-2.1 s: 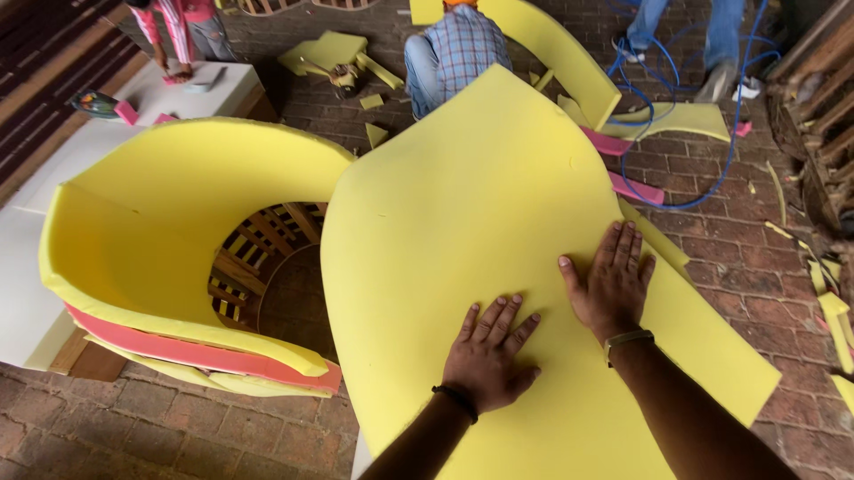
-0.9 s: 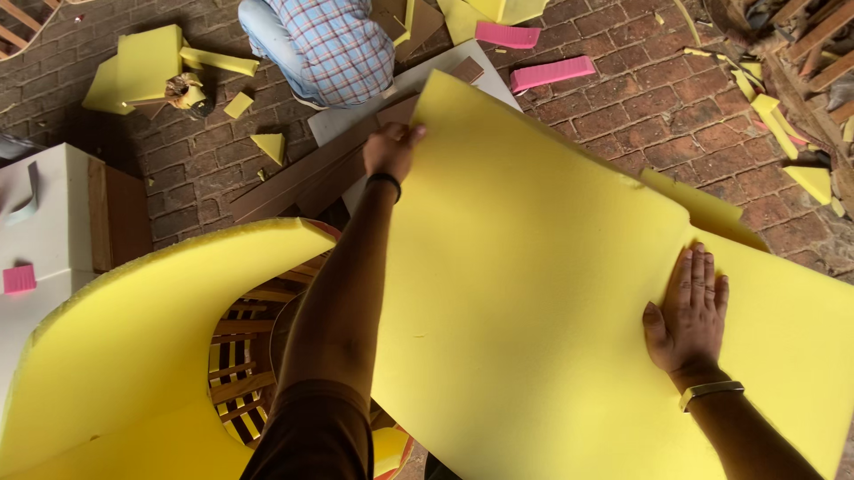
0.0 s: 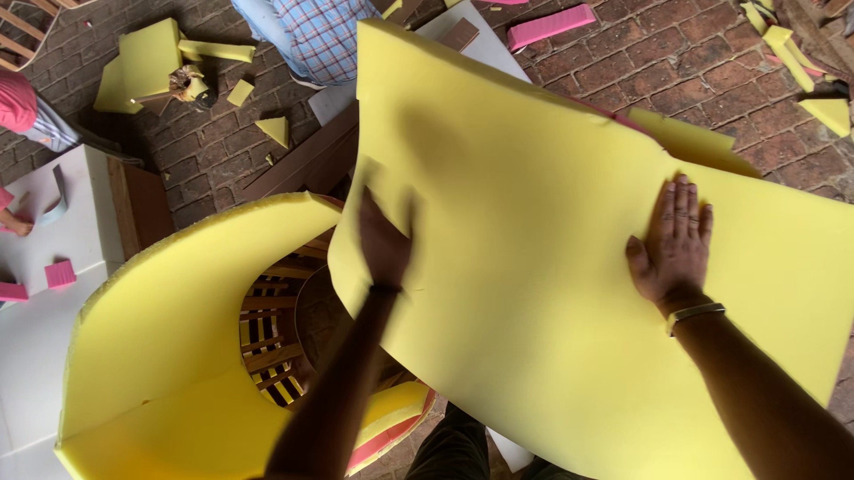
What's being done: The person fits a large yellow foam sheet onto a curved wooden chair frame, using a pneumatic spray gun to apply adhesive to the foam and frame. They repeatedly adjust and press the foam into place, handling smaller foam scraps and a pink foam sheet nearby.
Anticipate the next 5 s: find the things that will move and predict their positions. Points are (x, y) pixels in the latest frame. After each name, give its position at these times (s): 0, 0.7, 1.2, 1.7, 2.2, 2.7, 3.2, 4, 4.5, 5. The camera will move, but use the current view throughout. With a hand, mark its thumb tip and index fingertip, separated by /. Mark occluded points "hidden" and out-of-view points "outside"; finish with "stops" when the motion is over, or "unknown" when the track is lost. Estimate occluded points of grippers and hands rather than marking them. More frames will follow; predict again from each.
large yellow foam sheet: (574, 273) (589, 271) (583, 256) (575, 264) (562, 246) (547, 246) (555, 240) (521, 243) (516, 223) (503, 221)
left hand: (433, 217)/(391, 186) (585, 359)/(602, 304) (595, 291)/(601, 228) (572, 251)/(566, 192) (539, 265)/(536, 208) (503, 199)/(512, 166) (438, 144)/(416, 94) (389, 143)/(342, 137) (382, 145)/(363, 153) (357, 152)/(308, 134)
right hand: (631, 236)/(673, 182) (621, 236)/(667, 185) (621, 215)/(650, 167) (587, 223)/(606, 175) (565, 195)/(576, 143) (552, 202)/(567, 146) (552, 220)/(565, 164) (486, 161)/(510, 101) (496, 155)/(520, 95) (485, 161)/(505, 105)

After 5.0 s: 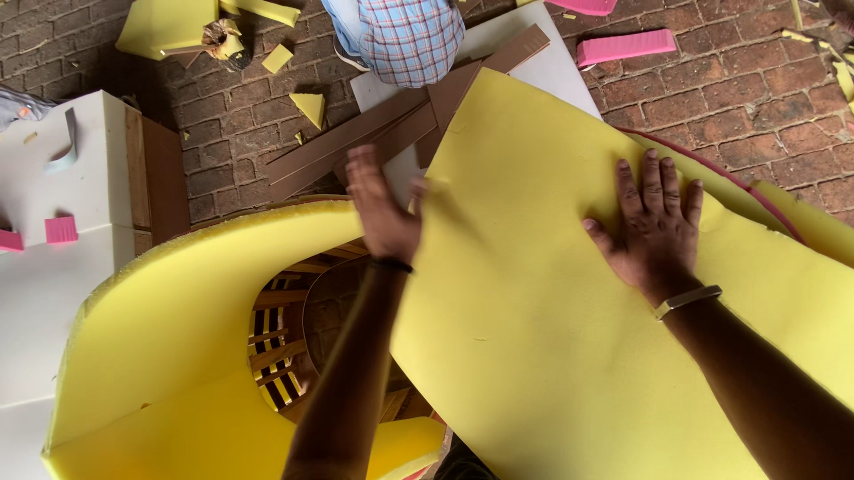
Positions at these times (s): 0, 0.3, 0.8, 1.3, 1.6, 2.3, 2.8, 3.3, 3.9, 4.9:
large yellow foam sheet: (600, 300) (591, 296) (579, 286) (587, 303) (615, 300) (623, 360) (627, 370) (631, 383) (612, 410) (642, 343)
left hand: (432, 179)/(377, 148) (468, 191)/(434, 141) (414, 197)/(380, 151) (425, 204)/(378, 163) (496, 170)/(455, 116) (542, 157)/(530, 97) (621, 323)/(595, 247) (613, 345)/(592, 280) (594, 228)/(645, 197) (659, 397)/(665, 331)
right hand: (587, 223)/(625, 160) (577, 220)/(614, 156) (591, 204)/(630, 139) (588, 220)/(627, 156) (594, 209)/(637, 138) (703, 315)/(789, 271) (718, 325)/(800, 283) (748, 374)/(802, 398) (716, 420)/(746, 454) (714, 361)/(778, 324)

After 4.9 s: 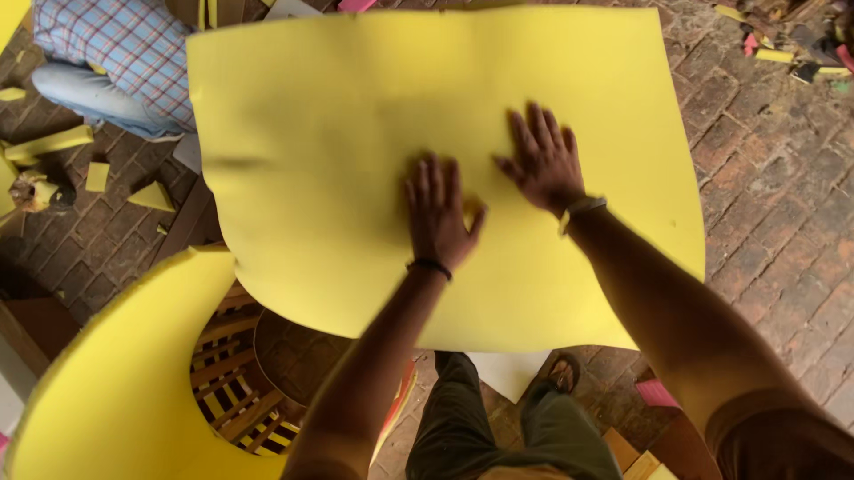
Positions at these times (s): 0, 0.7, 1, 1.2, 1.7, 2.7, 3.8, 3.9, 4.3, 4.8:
large yellow foam sheet: (447, 180) (495, 142) (531, 115) (536, 101) (551, 87) (525, 118) (502, 85) (500, 93) (462, 148) (490, 207)
left hand: (485, 210)/(453, 160) (511, 109)/(480, 51) (509, 100)/(489, 39) (501, 97)/(485, 37) (507, 74)/(498, 15) (445, 41)/outside (460, 118)/(455, 67) (475, 140)/(487, 107) (485, 215)/(484, 179) (554, 177)/(513, 143)
right hand: (493, 158)/(513, 104) (551, 218)/(604, 178) (584, 168)/(646, 122) (611, 161)/(674, 124) (642, 157)/(685, 132) (653, 210)/(620, 199) (634, 241)/(636, 241) (636, 252)/(629, 249) (639, 285)/(615, 276) (645, 274)/(632, 269)

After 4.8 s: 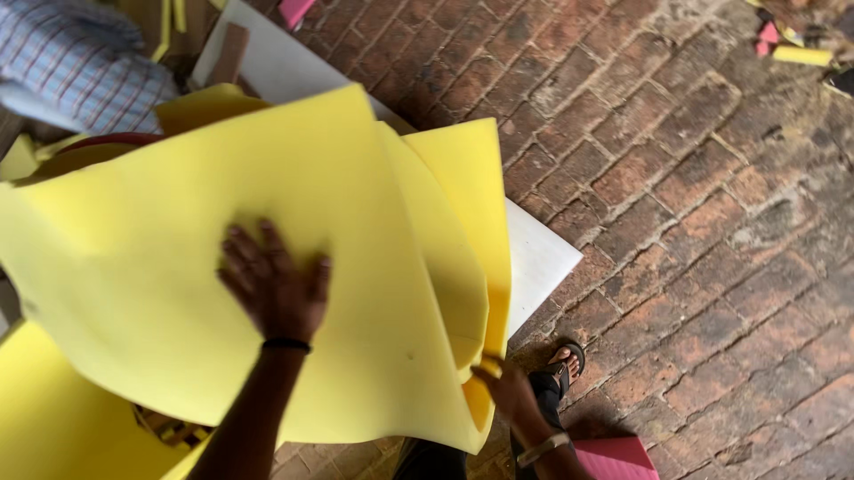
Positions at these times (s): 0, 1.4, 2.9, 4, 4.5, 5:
large yellow foam sheet: (267, 280) (188, 300) (219, 372) stops
left hand: (324, 256)/(257, 221) (204, 242)/(144, 207) unknown
right hand: (469, 362)/(474, 346) (252, 220)/(230, 150) outside outside outside outside

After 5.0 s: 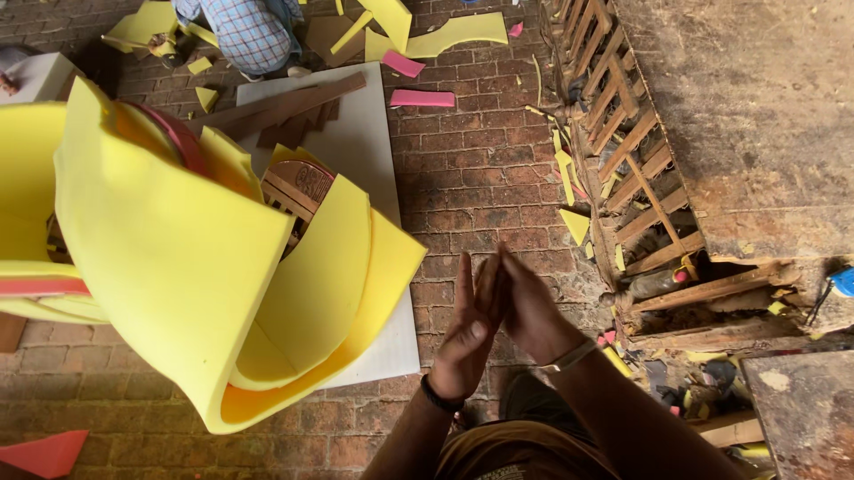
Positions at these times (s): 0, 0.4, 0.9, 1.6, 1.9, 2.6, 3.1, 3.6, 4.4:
yellow foam offcut with curved cutouts: (435, 40) (435, 40) (435, 40) (435, 40) (435, 40) (432, 53) (432, 58) (423, 29) outside
left hand: (491, 325)/(464, 249) (579, 217)/(545, 161) (584, 68)/(543, 28) outside outside (394, 52)/(395, 55) (398, 43)/(400, 46) (406, 62)/(407, 65) outside
right hand: (502, 243)/(485, 264) (550, 152)/(541, 174) (550, 33)/(540, 48) outside (462, 22)/(460, 29) (428, 72)/(433, 77) (424, 71)/(431, 77) (421, 40)/(422, 36) outside

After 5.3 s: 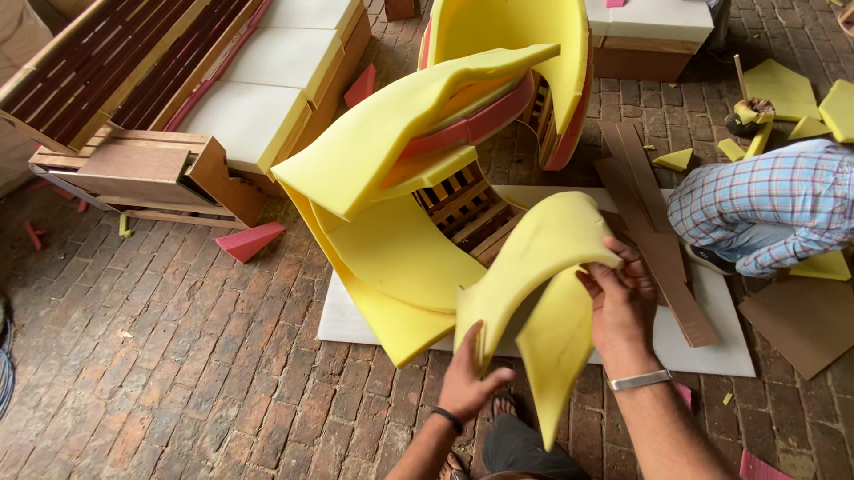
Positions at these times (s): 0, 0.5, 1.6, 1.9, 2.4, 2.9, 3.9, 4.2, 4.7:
large yellow foam sheet: (387, 120) (387, 120) (404, 95) (397, 93) (399, 96) (406, 93) (397, 93) stops
yellow foam offcut with curved cutouts: (547, 253) (532, 180) (525, 182) (527, 154) (486, 166) (521, 138) (492, 122) (488, 137) (470, 112)
left hand: (509, 368)/(474, 324) (443, 239)/(443, 230) (434, 133)/(416, 115) (405, 100)/(393, 112) (398, 107)/(390, 105) (435, 119)/(437, 100) (433, 157)/(424, 156) (413, 170)/(412, 173) (384, 159)/(375, 152)
right hand: (597, 262)/(608, 243) (577, 152)/(588, 149) (576, 73)/(569, 86) (571, 46)/(567, 67) (518, 96)/(529, 106) (521, 97)/(516, 106) (496, 95)/(488, 97) (495, 89)/(486, 90) (500, 71)/(497, 71)

